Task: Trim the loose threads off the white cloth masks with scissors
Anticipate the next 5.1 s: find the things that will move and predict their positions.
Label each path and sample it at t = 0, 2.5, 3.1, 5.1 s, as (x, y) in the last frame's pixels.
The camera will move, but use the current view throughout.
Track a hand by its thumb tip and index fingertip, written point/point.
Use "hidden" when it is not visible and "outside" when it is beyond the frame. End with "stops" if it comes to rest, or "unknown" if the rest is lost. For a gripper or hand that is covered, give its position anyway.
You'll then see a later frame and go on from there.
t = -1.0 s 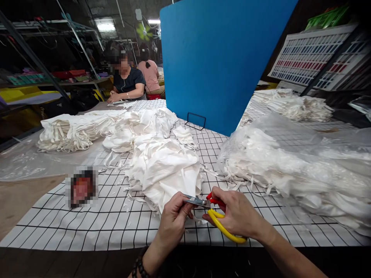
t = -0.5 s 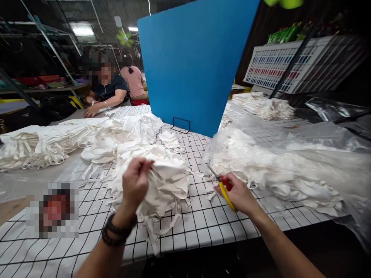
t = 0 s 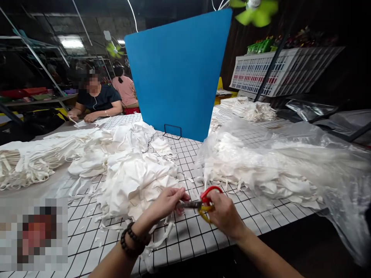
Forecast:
scissors with red and yellow handles: (203, 205) (227, 198) (237, 193) hidden
left hand: (188, 187)/(190, 200) (197, 212)/(197, 207) (197, 210)/(194, 218) (201, 204)/(203, 211)
right hand: (208, 202)/(205, 203) (218, 198)/(225, 191) (224, 195)/(229, 191) unknown

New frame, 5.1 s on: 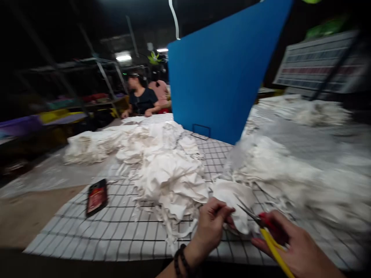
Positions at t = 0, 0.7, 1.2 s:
left hand: (233, 207)/(234, 215) (233, 213)/(236, 221) (233, 214)/(237, 224)

